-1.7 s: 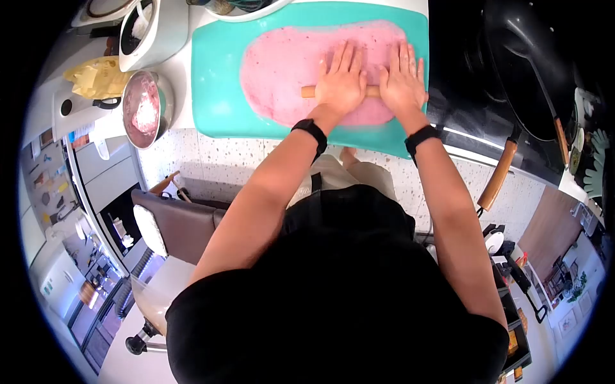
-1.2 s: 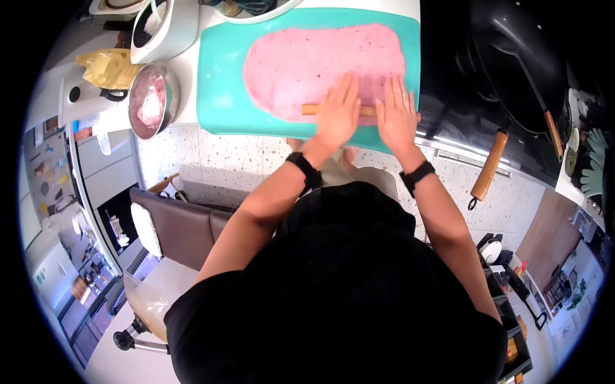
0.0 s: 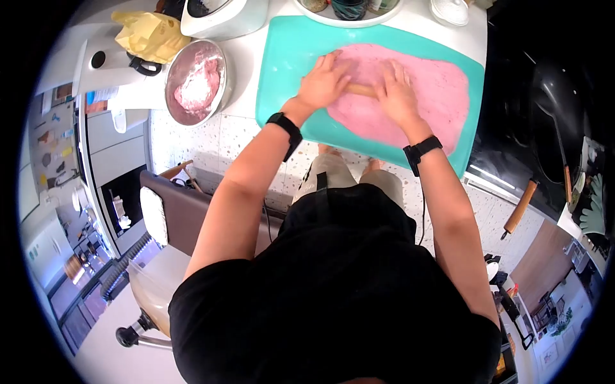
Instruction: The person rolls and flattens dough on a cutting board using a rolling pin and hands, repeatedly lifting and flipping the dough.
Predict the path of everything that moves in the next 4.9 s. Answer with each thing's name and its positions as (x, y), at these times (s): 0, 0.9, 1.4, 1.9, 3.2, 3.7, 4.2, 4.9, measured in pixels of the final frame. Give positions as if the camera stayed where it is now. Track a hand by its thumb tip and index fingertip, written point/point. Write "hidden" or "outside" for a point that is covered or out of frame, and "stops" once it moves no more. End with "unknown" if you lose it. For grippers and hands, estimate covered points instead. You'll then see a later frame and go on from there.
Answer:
wooden rolling pin: (357, 88) (352, 119) (351, 134) (351, 139) (420, 51) (407, 58) (354, 77) (351, 41)
left hand: (349, 81)/(353, 66) (350, 96)/(347, 73) (344, 131)/(342, 106) (333, 142)/(349, 126) (422, 42)/(423, 25) (321, 69)/(316, 57) (331, 67)/(321, 45) (335, 36)/(321, 15)
right hand: (378, 79)/(381, 61) (366, 99)/(376, 77) (357, 139)/(369, 119) (366, 148)/(372, 132) (433, 46)/(444, 30) (427, 72)/(428, 57) (360, 83)/(372, 61) (364, 38)/(384, 23)

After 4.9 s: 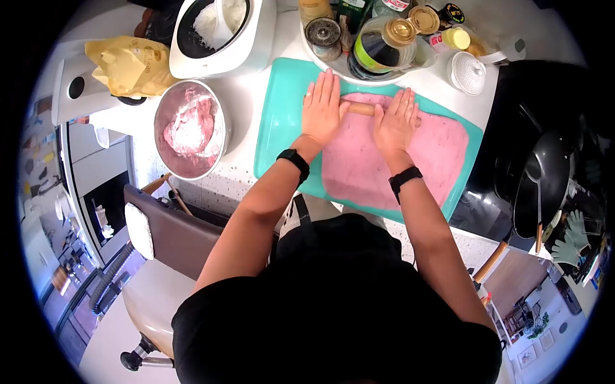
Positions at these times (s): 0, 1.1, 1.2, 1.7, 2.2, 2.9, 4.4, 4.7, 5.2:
wooden rolling pin: (363, 108) (351, 172) (350, 179) (348, 198) (421, 185) (446, 150) (425, 148) (420, 159) (415, 187)
left hand: (347, 100)/(335, 73) (341, 186)/(345, 164) (340, 193)/(344, 171) (338, 196)/(345, 177) (402, 186)/(416, 173) (438, 142)/(445, 126) (417, 154)/(416, 129) (416, 151)/(420, 131) (407, 169)/(411, 150)
right hand: (376, 104)/(401, 89) (368, 179)/(386, 160) (368, 188)/(386, 169) (370, 195)/(388, 179) (437, 203)/(446, 190) (457, 152)/(466, 137) (433, 157)/(446, 137) (435, 155)/(450, 137) (432, 181)/(445, 162)

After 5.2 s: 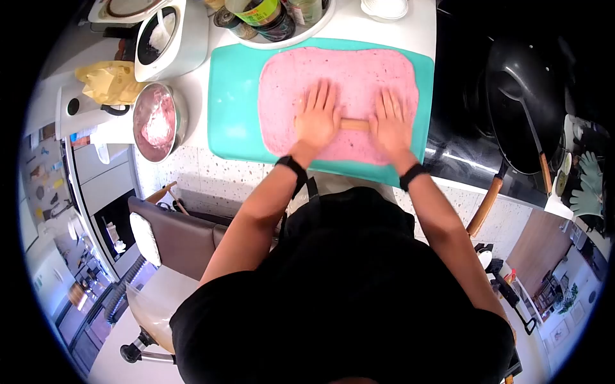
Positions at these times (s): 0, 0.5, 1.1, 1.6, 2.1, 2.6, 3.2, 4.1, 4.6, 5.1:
wooden rolling pin: (352, 124) (376, 110) (391, 128) (386, 146) (380, 159) (380, 171) (342, 151) (337, 164) (361, 88) (443, 102)
left hand: (336, 106)/(332, 85) (358, 118)/(364, 103) (389, 132)/(391, 111) (382, 146)/(386, 124) (370, 149)/(374, 128) (359, 173)/(370, 158) (321, 147)/(329, 133) (317, 168)/(321, 156) (347, 87)/(342, 63) (254, 106)/(241, 96)
right hand: (372, 115)/(380, 91) (408, 120)/(405, 103) (408, 133)/(420, 115) (404, 140)/(416, 120) (399, 146)/(411, 130) (393, 173)/(406, 156) (358, 155)/(362, 135) (354, 170)/(355, 154) (375, 97)/(377, 77) (442, 123)/(450, 121)

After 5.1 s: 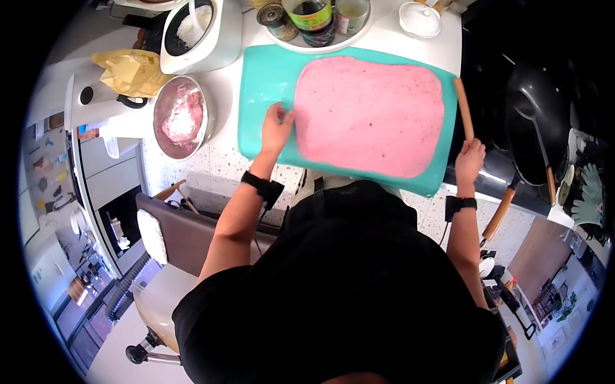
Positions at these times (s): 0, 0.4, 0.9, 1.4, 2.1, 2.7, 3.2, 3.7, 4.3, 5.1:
wooden rolling pin: (466, 118) (467, 129) (467, 129) (467, 129) (467, 129) (467, 129) (467, 129) (467, 129) (467, 126) (337, 104)
pink dough sheet: (369, 115) (369, 115) (371, 114) (369, 113) (371, 110) (380, 81) (399, 52) (360, 143) (362, 135) (362, 135)
left hand: (292, 110)/(278, 99) (305, 109)/(292, 100) (302, 145)/(298, 139) (310, 141)/(300, 140) (318, 142)/(316, 141) (289, 71)/(296, 71) (245, 34)/(265, 30) (295, 175)/(297, 170) (277, 159)/(268, 148) (331, 91)/(332, 72)
right hand: (465, 138)/(472, 135) (346, 150)/(351, 129) (425, 162)/(431, 164) (420, 156)/(421, 158) (428, 137)/(427, 134) (474, 88)/(471, 89) (533, 98)/(530, 96) (412, 194)/(410, 187) (463, 133)/(473, 131) (345, 95)/(364, 76)

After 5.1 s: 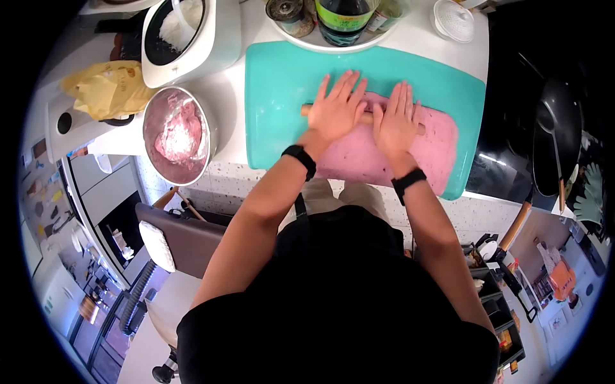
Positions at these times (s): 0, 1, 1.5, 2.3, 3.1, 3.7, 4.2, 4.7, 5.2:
wooden rolling pin: (365, 117) (398, 126) (423, 122) (427, 117) (440, 123) (407, 141) (436, 145) (459, 145) (446, 139)
left hand: (361, 103)/(362, 81) (397, 135)/(400, 113) (420, 105)/(421, 79) (412, 115)/(418, 100) (427, 122)/(437, 113) (398, 145)/(418, 132) (448, 142)/(468, 131) (476, 141)/(496, 135) (455, 127)/(469, 119)
right hand: (374, 107)/(397, 85) (405, 132)/(401, 120) (438, 106)/(457, 89) (444, 128)/(441, 115) (462, 137)/(460, 126) (401, 171)/(405, 172) (416, 153)/(443, 156) (439, 161)/(448, 163) (430, 152)/(452, 151)

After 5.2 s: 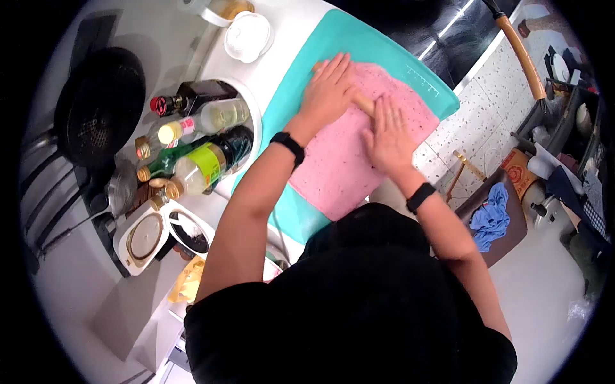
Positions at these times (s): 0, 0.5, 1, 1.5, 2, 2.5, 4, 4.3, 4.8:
wooden rolling pin: (361, 101) (346, 119) (325, 135) (310, 158) (294, 181) (312, 185) (294, 212) (288, 213) (303, 198)
left hand: (355, 81)/(354, 58) (355, 98)/(353, 74) (349, 114)/(349, 88) (328, 140)/(327, 116) (294, 172)/(289, 150) (321, 171)/(323, 147) (288, 197)/(283, 178) (280, 199)/(275, 175) (296, 200)/(285, 178)
right hand: (366, 125)/(381, 96) (346, 130)/(356, 100) (337, 146)/(346, 118) (319, 165)/(326, 140) (292, 201)/(295, 179) (326, 201)/(325, 189) (291, 226)/(298, 207) (298, 230)/(294, 213) (318, 213)/(316, 196)

